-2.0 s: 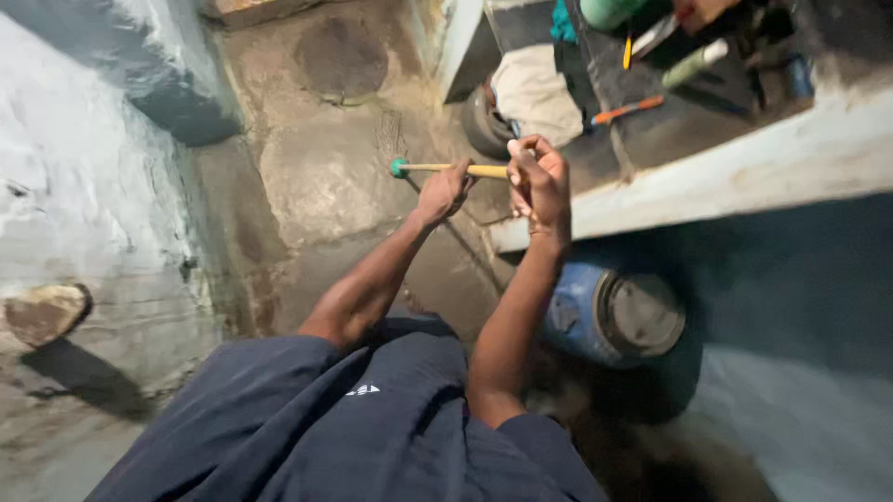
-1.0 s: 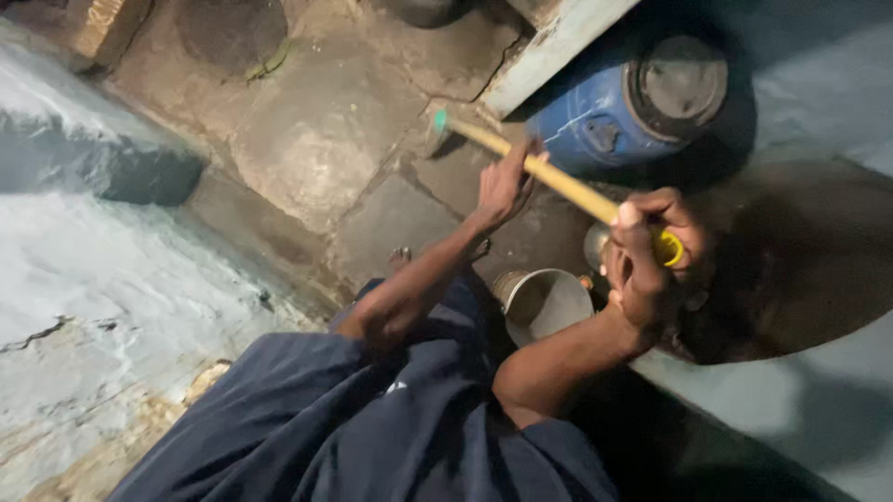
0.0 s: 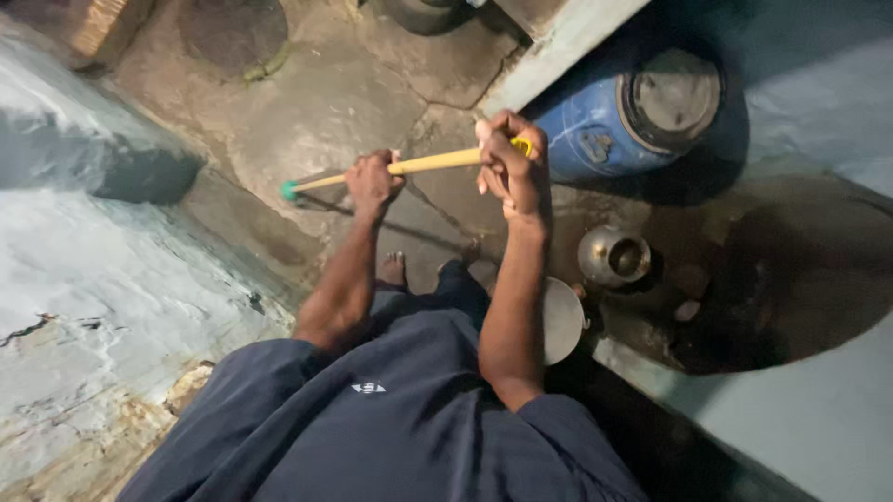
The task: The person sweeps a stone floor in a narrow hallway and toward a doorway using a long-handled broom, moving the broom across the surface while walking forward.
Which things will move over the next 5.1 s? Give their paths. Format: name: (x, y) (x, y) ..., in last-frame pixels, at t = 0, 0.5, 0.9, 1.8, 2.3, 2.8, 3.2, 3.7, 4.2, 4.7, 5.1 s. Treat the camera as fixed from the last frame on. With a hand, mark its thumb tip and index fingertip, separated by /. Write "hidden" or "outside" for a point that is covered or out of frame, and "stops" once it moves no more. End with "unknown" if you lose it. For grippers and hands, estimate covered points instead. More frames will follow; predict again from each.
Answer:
long yellow-handled mop with green socket: (380, 170) (490, 185) (559, 216) (262, 87) (415, 72) (544, 12) (545, 6) (408, 7) outside (558, 53) (559, 128)
left hand: (397, 159)/(391, 163) (510, 200)/(509, 185) (570, 235)/(556, 221) (299, 78)/(294, 93) (449, 89)/(440, 89) (560, 48)/(554, 46) (552, 44)/(541, 47) (404, 29)/(393, 52) (356, 30)/(341, 14) (559, 81)/(557, 64) (542, 149)/(546, 134)
right hand: (489, 132)/(492, 143) (610, 186)/(611, 199) (628, 232)/(629, 250) (390, 84)/(407, 109) (482, 37)/(495, 68) (658, 30)/(658, 51) outside outside outside outside (636, 64)/(633, 86)

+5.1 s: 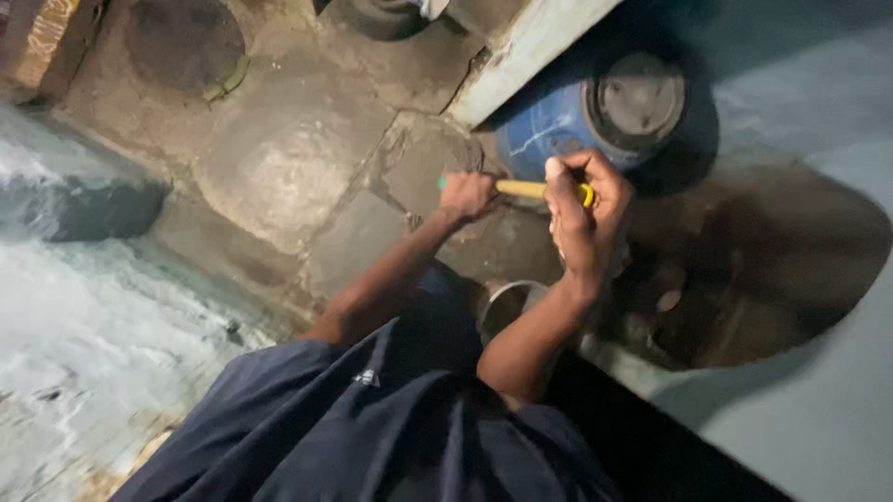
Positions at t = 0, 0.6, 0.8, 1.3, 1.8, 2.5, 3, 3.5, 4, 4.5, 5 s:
long yellow-handled mop with green socket: (500, 187) (414, 155) (405, 119) (371, 107) (380, 68) (427, 48) (395, 118) (412, 118) (422, 118) (448, 160) (469, 191)
left hand: (494, 190)/(497, 174) (434, 157)/(430, 122) (414, 137)/(405, 101) (294, 166)/(310, 149) (330, 134)/(337, 128) (430, 86)/(432, 78) (412, 169)/(400, 164) (434, 188)/(423, 181) (447, 162)/(424, 166) (479, 243)/(468, 234) (501, 296)/(501, 287)
right hand: (548, 162)/(549, 180) (408, 255)/(425, 267) (355, 170)/(370, 179) (310, 176)/(316, 163) (330, 153)/(328, 146) (411, 107)/(400, 105) (415, 164)/(385, 156) (421, 160)/(422, 156) (446, 181)/(425, 175) (446, 224)/(444, 212) (460, 270)/(466, 260)

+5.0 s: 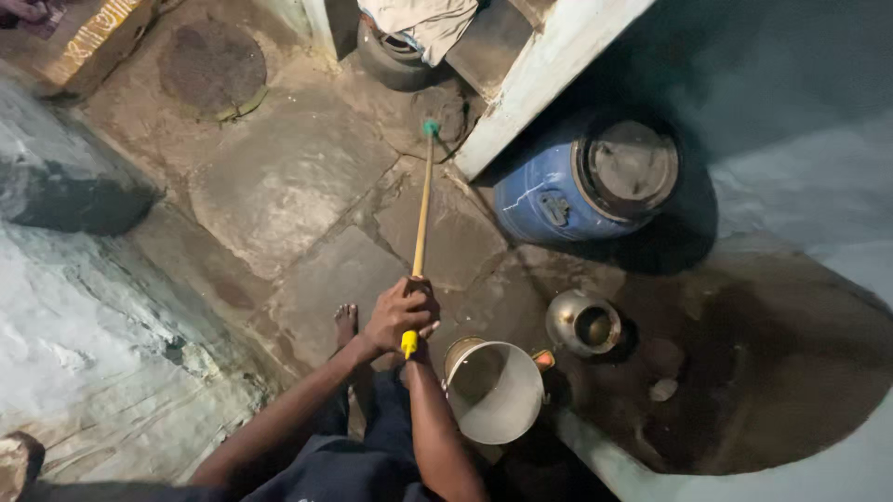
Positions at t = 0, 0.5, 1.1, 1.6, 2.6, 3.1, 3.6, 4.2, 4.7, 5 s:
long yellow-handled mop with green socket: (424, 212) (443, 151) (394, 191) (282, 285) (227, 181) (364, 232) (189, 129) (71, 162) (297, 220) (408, 252)
left hand: (433, 329)/(433, 318) (450, 248)/(453, 236) (397, 233)/(395, 216) (281, 230)/(290, 226) (316, 237)/(299, 221) (349, 193)/(351, 203) (157, 96)/(143, 111) (214, 176)/(206, 168) (417, 265)/(403, 250) (488, 339)/(483, 312)
right hand: (411, 303)/(418, 292) (443, 227)/(440, 216) (407, 216)/(395, 202) (334, 233)/(316, 214) (308, 194)/(309, 175) (396, 191)/(390, 169) (241, 134)/(222, 120) (212, 159)/(190, 152) (437, 247)/(418, 230) (504, 294)/(485, 274)

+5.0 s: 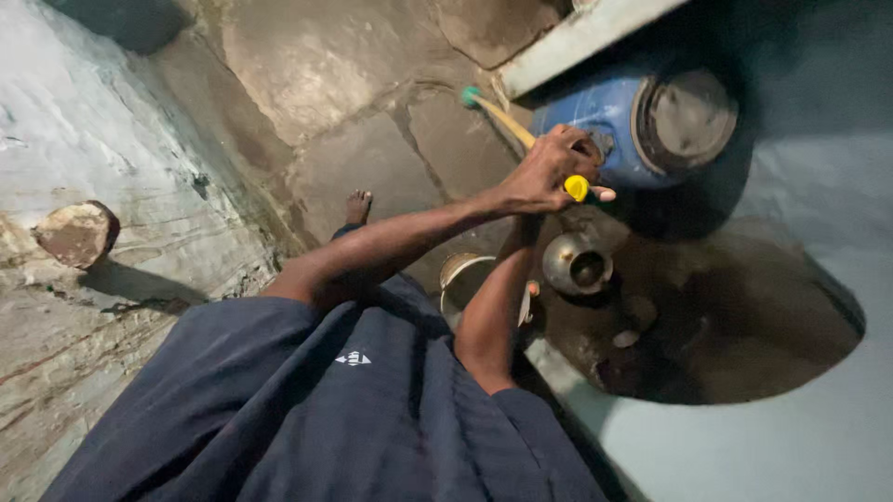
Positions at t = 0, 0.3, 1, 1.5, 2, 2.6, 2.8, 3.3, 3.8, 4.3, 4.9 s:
long yellow-handled mop with green socket: (511, 124) (518, 167) (290, 68) outside (248, 21) outside (302, 74) outside outside (374, 2) outside
left hand: (594, 205)/(587, 186) (601, 209)/(574, 193) (383, 60)/(369, 88) outside outside outside outside outside outside outside outside
right hand: (573, 192)/(560, 171) (561, 199)/(547, 179) (395, 80)/(372, 68) (337, 14)/(310, 3) outside outside outside outside outside outside outside

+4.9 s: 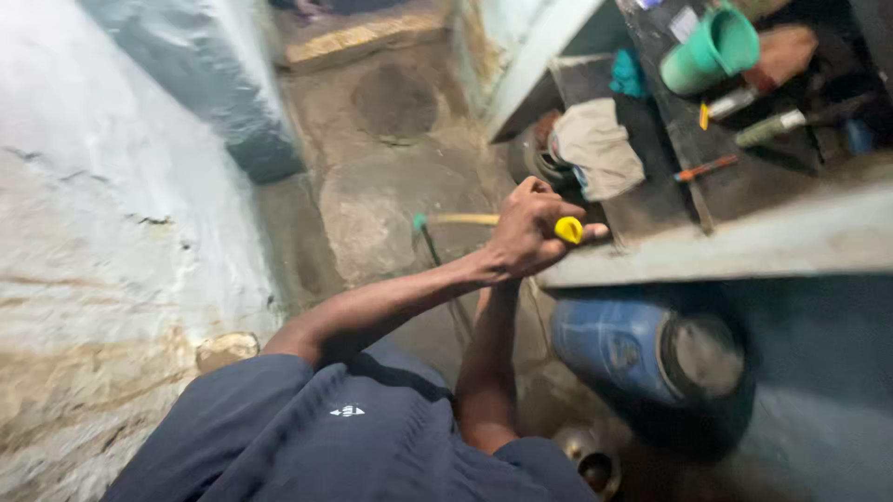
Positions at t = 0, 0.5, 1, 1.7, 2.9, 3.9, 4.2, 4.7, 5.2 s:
long yellow-handled mop with green socket: (480, 219) (434, 9) outside outside outside outside outside outside outside
left hand: (600, 234)/(577, 226) (554, 86)/(520, 88) outside/(453, 3) (473, 11)/(468, 7) outside outside outside outside outside
right hand: (542, 212)/(523, 189) (488, 102)/(465, 84) (468, 26)/outside outside outside outside outside outside outside

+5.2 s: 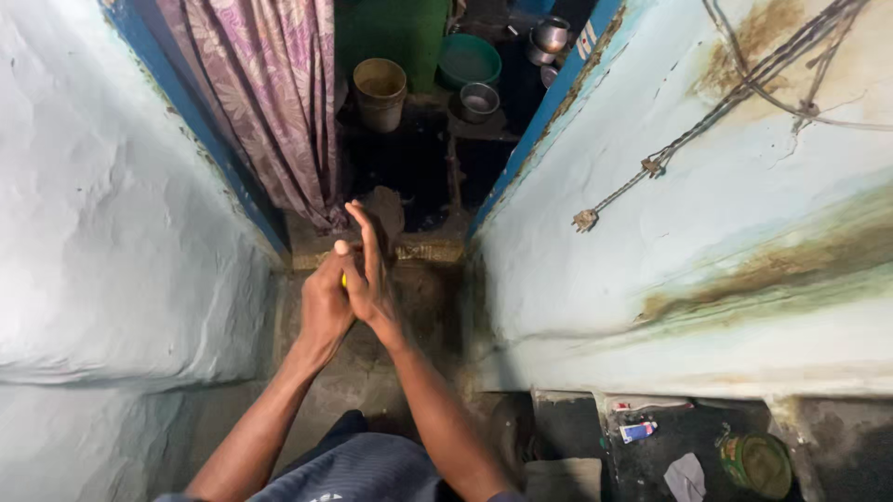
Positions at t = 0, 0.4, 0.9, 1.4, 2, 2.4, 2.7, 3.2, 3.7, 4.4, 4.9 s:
long yellow-handled mop with green socket: (366, 251) (360, 253) (387, 256) (390, 202) (387, 174) (393, 168) (393, 152) (423, 111) (431, 124) (421, 180) (406, 175)
left hand: (365, 269)/(360, 258) (340, 297)/(318, 279) (402, 273)/(405, 256) (413, 235)/(414, 230) (385, 180)/(395, 178) (399, 190)/(398, 188) (401, 179)/(396, 168) (427, 110)/(425, 110) (423, 114)/(424, 119) (424, 207)/(425, 208) (383, 208)/(386, 210)
right hand: (344, 242)/(353, 207) (337, 256)/(321, 267) (396, 247)/(377, 246) (406, 215)/(387, 213) (369, 172)/(394, 156) (380, 177)/(385, 179) (383, 159)/(389, 159) (418, 78)/(428, 77) (422, 115)/(426, 107) (420, 187)/(426, 180) (380, 194)/(391, 183)

